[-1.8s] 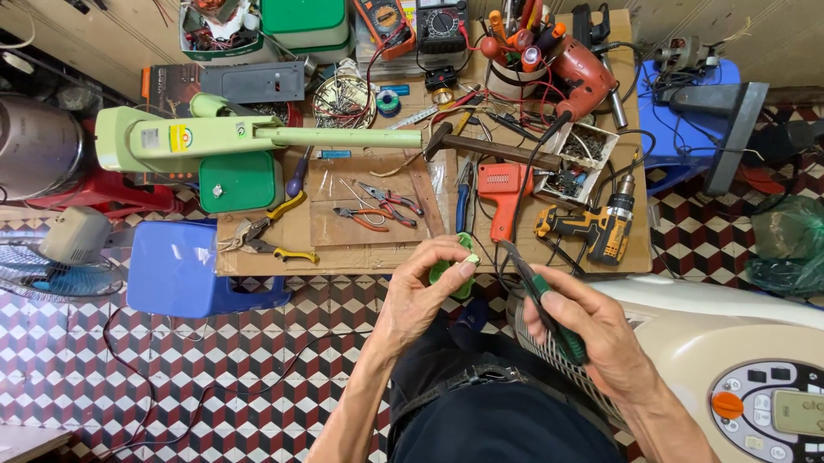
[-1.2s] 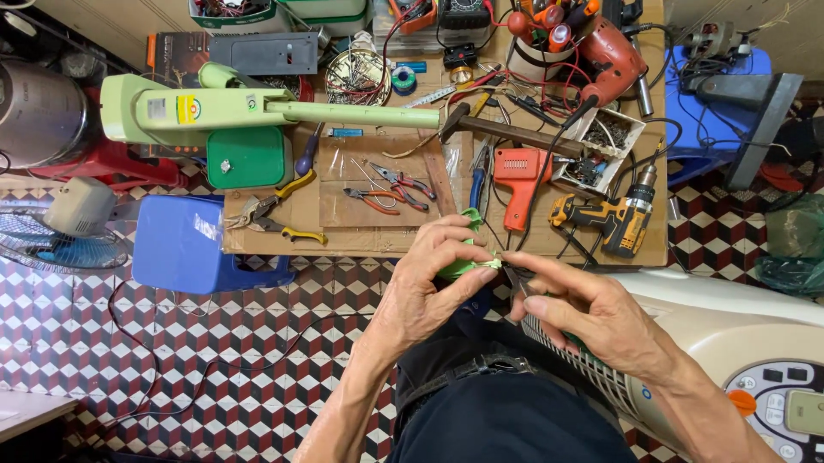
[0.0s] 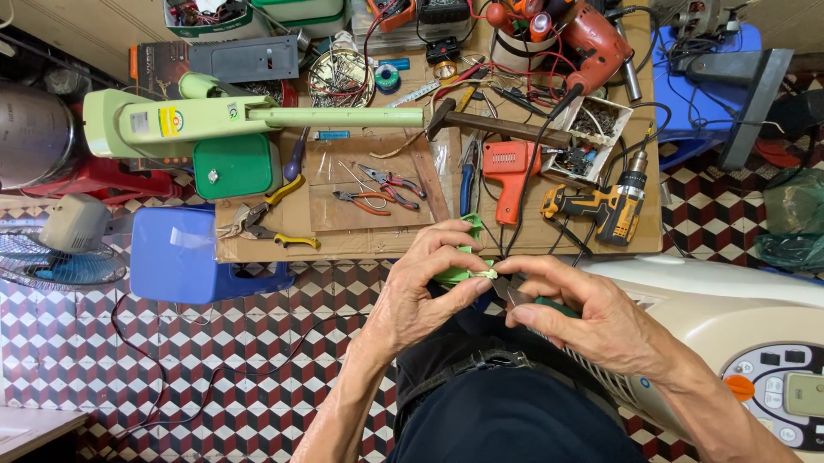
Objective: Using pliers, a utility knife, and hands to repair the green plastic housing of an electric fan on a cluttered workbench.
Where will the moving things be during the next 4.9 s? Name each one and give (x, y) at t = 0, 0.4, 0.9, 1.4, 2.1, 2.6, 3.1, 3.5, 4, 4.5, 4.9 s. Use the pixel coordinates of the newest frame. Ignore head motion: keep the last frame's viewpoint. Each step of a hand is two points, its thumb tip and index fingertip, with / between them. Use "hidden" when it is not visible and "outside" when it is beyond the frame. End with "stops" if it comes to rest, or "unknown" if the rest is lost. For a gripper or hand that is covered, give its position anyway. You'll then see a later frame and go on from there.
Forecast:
small green plastic housing cap: (462, 256) (472, 255) (479, 252) (488, 273) (489, 260) (475, 251) (472, 250) (474, 252) (471, 257) (482, 258) (488, 260)
green and black utility knife: (543, 306) (533, 316) (552, 304) (552, 288) (536, 328) (522, 311) (532, 310) (525, 309) (534, 305) (538, 325) (531, 321)
right hand: (523, 315)/(501, 269) (527, 315)/(500, 270) (526, 305)/(512, 263) (523, 281)/(512, 239) (517, 304)/(489, 260) (512, 308)/(493, 261) (514, 310)/(490, 262) (516, 309)/(496, 270) (510, 305)/(496, 256) (522, 305)/(492, 257) (522, 308)/(495, 266)

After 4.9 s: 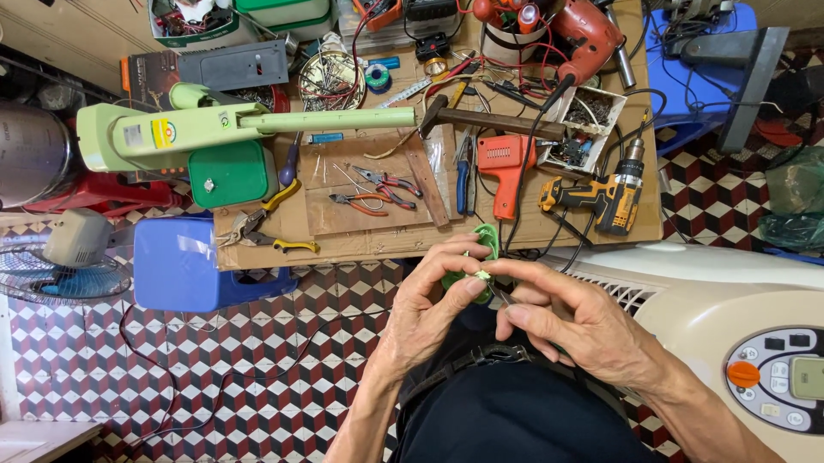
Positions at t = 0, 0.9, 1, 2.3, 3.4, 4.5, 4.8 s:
left hand: (480, 286)/(483, 277) (483, 290)/(485, 277) (482, 288)/(485, 275) (471, 279)/(476, 265) (473, 273)/(481, 260) (470, 277)/(476, 264) (468, 277)/(474, 264)
right hand: (516, 311)/(487, 268) (513, 314)/(485, 278) (507, 312)/(489, 277) (505, 308)/(482, 263) (494, 306)/(482, 260) (498, 308)/(481, 258) (498, 306)/(476, 254)

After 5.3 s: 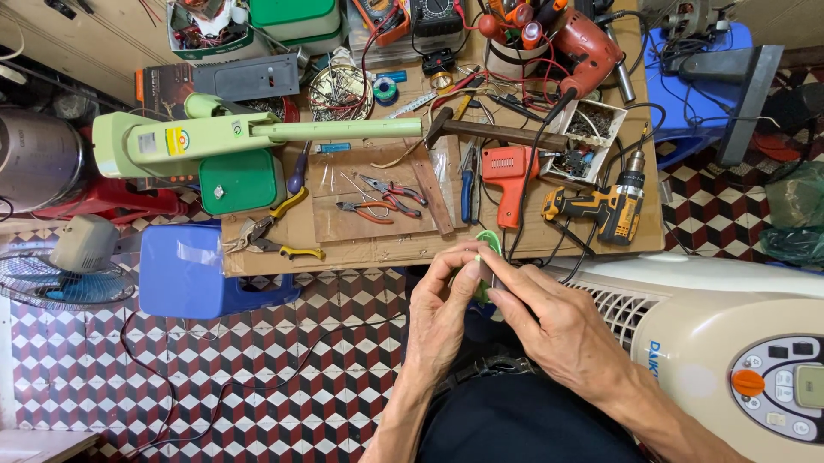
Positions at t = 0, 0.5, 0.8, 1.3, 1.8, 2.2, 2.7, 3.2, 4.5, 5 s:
small green plastic housing cap: (485, 264) (482, 282) (480, 285) (465, 291) (454, 226) (464, 208) (449, 225) (429, 231) (429, 222) (430, 219)
green and black utility knife: (518, 306) (549, 337) (578, 314) (547, 300) (516, 302) (519, 297) (516, 302) (533, 318) (515, 320) (518, 319)
left hand: (472, 269)/(483, 258) (455, 256)/(478, 254) (444, 241)/(480, 253) (456, 219)/(478, 255) (464, 258)/(492, 235) (465, 244)/(489, 235) (466, 237)/(473, 211) (455, 244)/(456, 208) (449, 248)/(493, 240) (449, 248)/(475, 244)
right hand: (496, 297)/(483, 243) (519, 276)/(483, 251) (553, 255)/(519, 233) (502, 272)/(494, 271) (498, 238)/(495, 237) (503, 228)/(489, 235) (497, 237)/(488, 241) (521, 256)/(476, 261) (493, 270)/(467, 248) (499, 272)/(469, 252)

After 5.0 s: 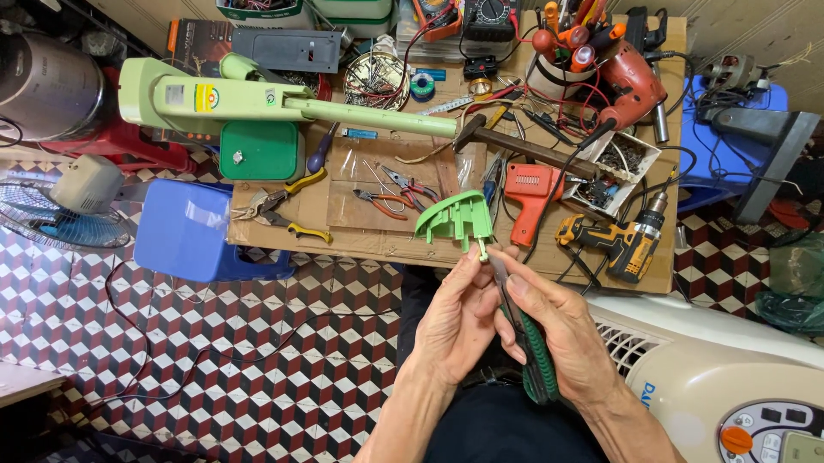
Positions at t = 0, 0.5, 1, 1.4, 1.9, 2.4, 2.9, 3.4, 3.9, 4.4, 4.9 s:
green and black utility knife: (528, 334) (529, 334) (531, 333) (532, 333) (529, 334) (531, 340) (530, 347) stops
left hand: (469, 251)/(496, 252) (470, 252)/(516, 250) (473, 252)/(509, 249) (473, 251)/(508, 248) (476, 251)/(520, 252) (484, 252)/(507, 249) (479, 251)/(502, 249) (473, 254)/(497, 251) (471, 257)/(489, 251) (485, 258)/(504, 253) (482, 252)/(502, 249)
right hand: (517, 284)/(488, 259) (517, 286)/(494, 256) (518, 286)/(494, 259) (520, 285)/(495, 257) (521, 282)/(497, 255) (534, 284)/(503, 258) (532, 284)/(494, 261) (526, 289)/(493, 266) (516, 294)/(494, 266) (529, 292)/(500, 270) (535, 283)/(501, 256)

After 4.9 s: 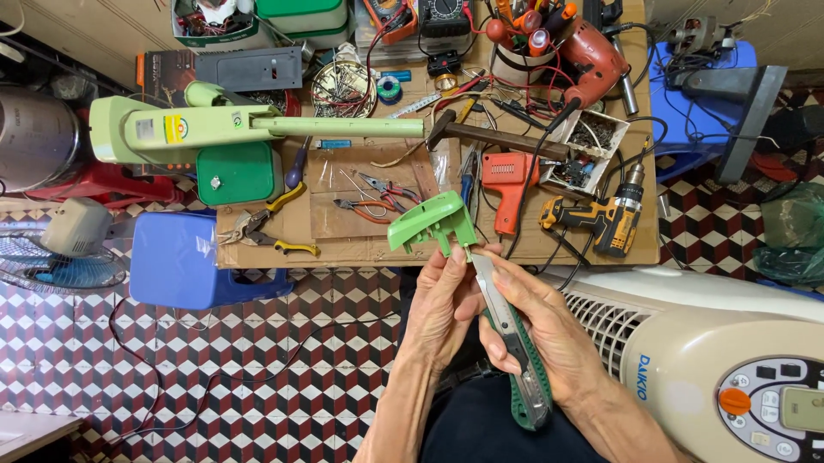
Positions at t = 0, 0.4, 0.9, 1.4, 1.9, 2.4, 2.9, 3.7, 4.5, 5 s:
small green plastic housing cap: (433, 223) (431, 223) (429, 222) (434, 218) (420, 223) (334, 240) (276, 172) (286, 96) (260, 58) (254, 46)
green and black utility knife: (515, 343) (515, 341) (515, 337) (513, 332) (511, 334) (467, 176) (464, 121) (464, 121) hidden hidden
left hand: (454, 251)/(474, 246) (452, 252)/(468, 247) (449, 251)/(470, 245) (452, 247)/(477, 243) (440, 250)/(449, 241) (316, 265)/(317, 264) (263, 188)/(262, 184) (264, 90)/(279, 90) (252, 59)/(251, 34) (234, 32)/(224, 7)
right hand: (506, 275)/(474, 253) (506, 277)/(474, 260) (498, 278)/(471, 258) (496, 275)/(471, 258) (491, 267)/(458, 250) (449, 186)/(452, 176) (381, 151)/(382, 136) (297, 90)/(297, 92) (266, 15)/(267, 2) (290, 35)/(301, 10)

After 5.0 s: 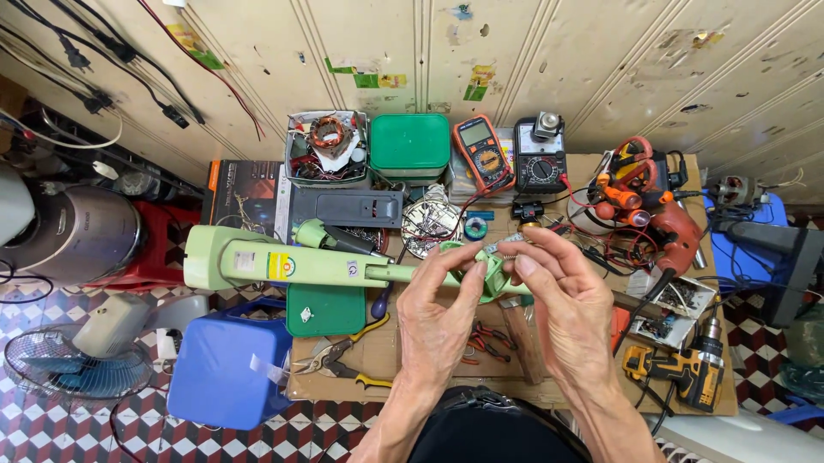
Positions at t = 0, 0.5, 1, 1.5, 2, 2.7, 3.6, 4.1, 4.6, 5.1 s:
small green plastic housing cap: (489, 273) (486, 287) (481, 287) (484, 288) (502, 291) (502, 292) (505, 293) (506, 291) (497, 273) (484, 267)
tiny silver metal fastener: hidden (523, 252) (523, 253) (521, 255) hidden hidden (512, 270) (513, 278) (510, 284) (506, 284)
left hand: (484, 268)/(477, 243) (484, 273)/(475, 245) (484, 268)/(479, 247) (489, 265)/(485, 248) (497, 268)/(495, 250) (499, 270)/(498, 247) (505, 273)/(501, 258) (500, 284)/(497, 269) (497, 292)/(493, 274) (497, 287)/(494, 275)
right hand: (526, 265)/(525, 232) (538, 254)/(527, 234) (540, 254)/(524, 242) (537, 256)/(521, 246) (531, 259)/(530, 240) (519, 270)/(533, 239) (514, 285)/(550, 241) (517, 291)/(547, 254) (511, 297)/(516, 273) (513, 298)/(513, 279)

